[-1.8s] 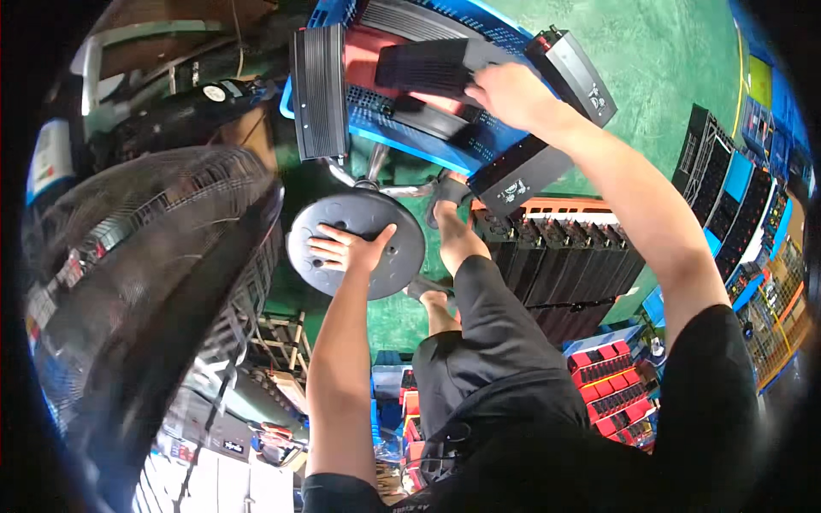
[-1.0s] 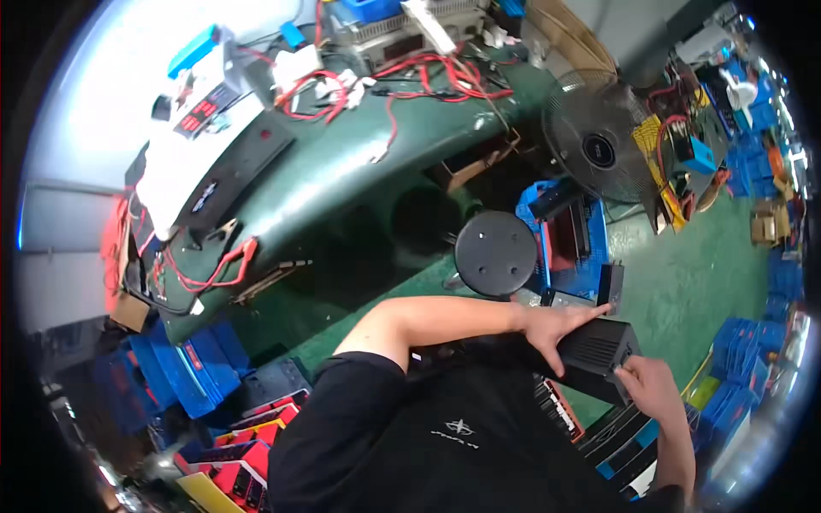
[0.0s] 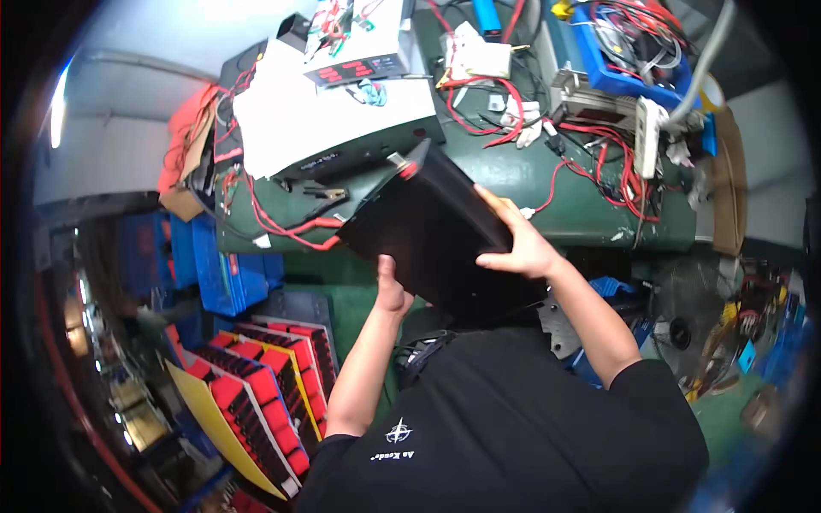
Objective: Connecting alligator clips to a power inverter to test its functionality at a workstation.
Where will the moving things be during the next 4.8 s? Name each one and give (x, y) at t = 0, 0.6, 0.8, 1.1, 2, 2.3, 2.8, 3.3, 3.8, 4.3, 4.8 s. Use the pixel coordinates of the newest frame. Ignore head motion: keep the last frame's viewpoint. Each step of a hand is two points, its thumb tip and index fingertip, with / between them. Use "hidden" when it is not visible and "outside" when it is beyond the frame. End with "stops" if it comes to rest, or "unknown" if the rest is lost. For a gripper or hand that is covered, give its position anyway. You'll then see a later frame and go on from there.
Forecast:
black ribbed power inverter: (439, 237) (453, 181) (450, 190) (448, 191) (443, 195) (447, 195) (467, 195) (466, 202) (458, 201) stops
black alligator clip: (326, 198) (326, 198) (326, 198) (326, 198) (326, 198) (326, 198) (338, 197) (356, 185) (354, 190) (357, 186) (357, 183)
left hand: (380, 254)/(401, 230) (364, 207)/(394, 190) (361, 221)/(404, 209) (357, 211)/(394, 220) (378, 213)/(392, 223) (372, 217)/(383, 227) (342, 208)/(330, 179) (364, 198)/(352, 174) (359, 207)/(350, 182) (364, 202)/(353, 179) (364, 200)/(354, 177)
right hand: (480, 265)/(479, 189) (458, 209)/(421, 193) (453, 228)/(426, 217) (548, 199)/(544, 177) (496, 176)/(506, 166) (505, 176)/(510, 167) (516, 164)/(529, 168) (506, 156)/(522, 162) stops

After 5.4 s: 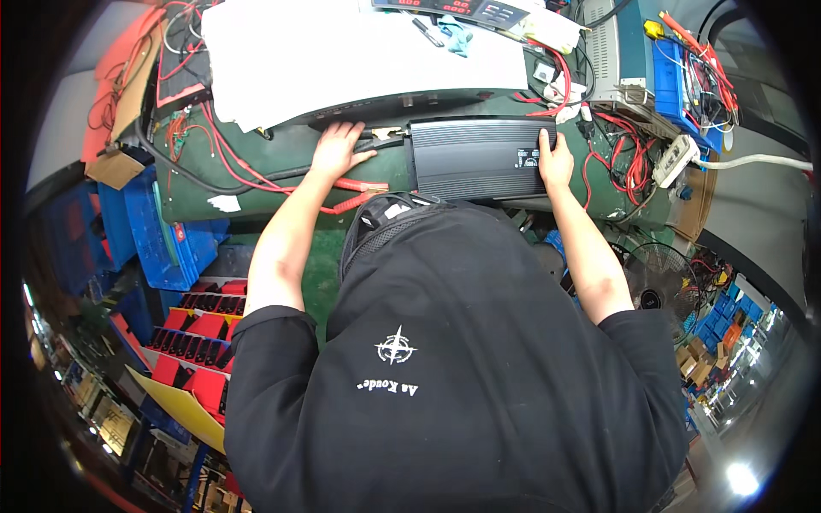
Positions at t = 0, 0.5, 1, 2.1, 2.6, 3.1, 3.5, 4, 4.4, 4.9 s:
black ribbed power inverter: (481, 158) (479, 156) (486, 155) (465, 149) (464, 150) (469, 155) (490, 159) (482, 161) (479, 158) (473, 157)
red alligator clip: (362, 192) (362, 192) (363, 194) (360, 191) (366, 189) hidden hidden hidden hidden (380, 193)
white plug with red wire: hidden hidden hidden hidden hidden (581, 208) (529, 195) (529, 191) (525, 181) (529, 142)
right hand: (541, 130)/(551, 134) (540, 129)/(550, 133) (547, 128)/(549, 129) (532, 125)/(531, 131) (531, 126)/(531, 130) (585, 202)/(591, 196) (544, 196)/(539, 202) (538, 198)/(538, 186) (532, 189)/(533, 177) (536, 154)/(538, 139)

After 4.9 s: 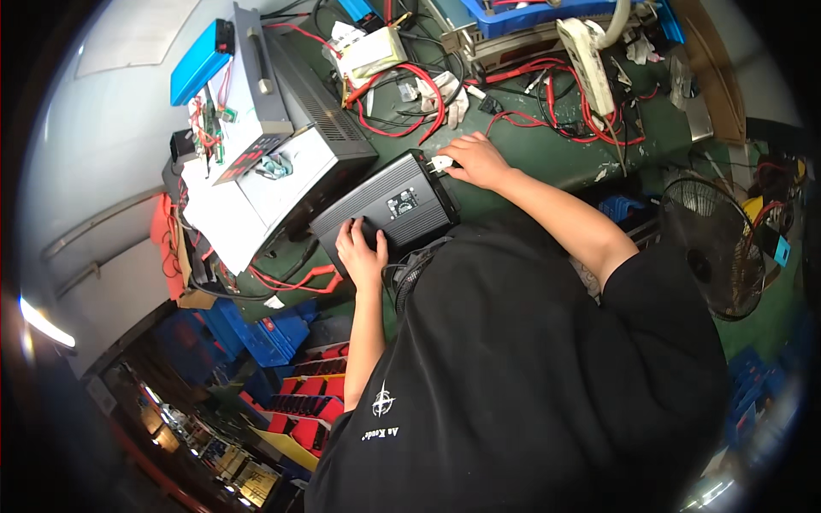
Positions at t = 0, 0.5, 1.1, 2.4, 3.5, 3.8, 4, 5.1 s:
right hand: (449, 173)/(442, 156) (444, 173)/(434, 155) (515, 165)/(518, 189) stops

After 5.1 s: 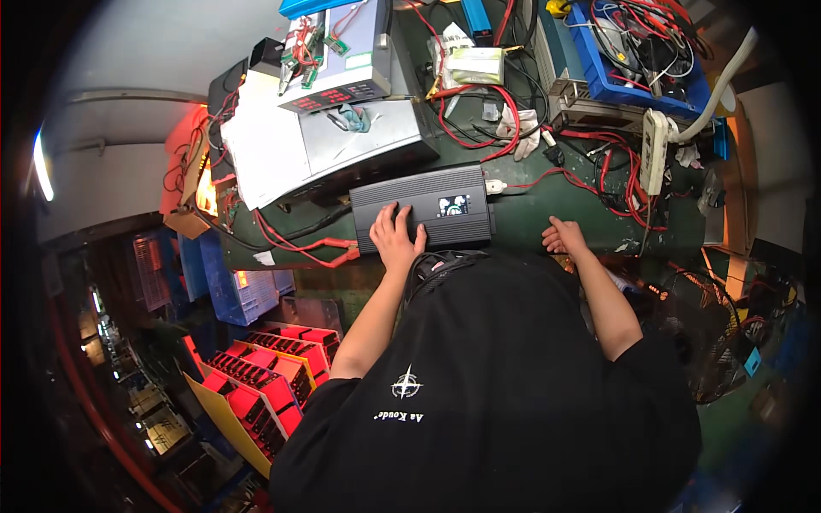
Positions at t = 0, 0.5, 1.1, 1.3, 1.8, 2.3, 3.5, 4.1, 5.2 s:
white plug with red wire: (495, 186) (495, 186) (495, 186) (495, 186) (495, 186) (495, 184) (494, 188) (503, 211) (500, 213)
left hand: (421, 226)/(407, 207) (421, 226)/(407, 207) (420, 226)/(407, 207) (420, 226)/(407, 206) (421, 226)/(407, 207) (420, 226)/(407, 207) (418, 227)/(405, 207) (417, 225)/(404, 206) (392, 196)/(379, 176)
right hand: (550, 215)/(545, 234) (551, 215)/(545, 234) (550, 215)/(545, 235) (550, 215)/(544, 235) (549, 217)/(544, 236) (494, 194)/(493, 173) (505, 200)/(502, 178) (509, 220)/(505, 205) (452, 235)/(442, 208)

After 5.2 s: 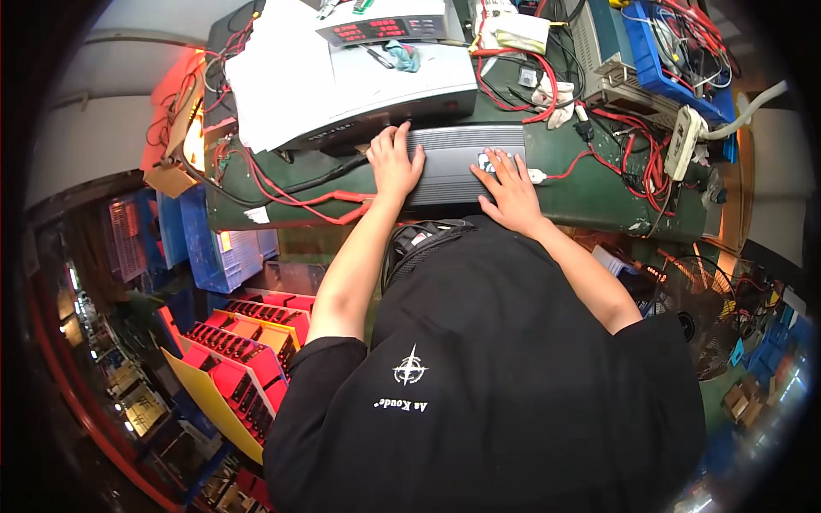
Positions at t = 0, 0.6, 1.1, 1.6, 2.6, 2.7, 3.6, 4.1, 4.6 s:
right hand: (484, 194)/(477, 164) (485, 189)/(479, 163) (486, 186)/(479, 163) (526, 179)/(537, 153) unknown

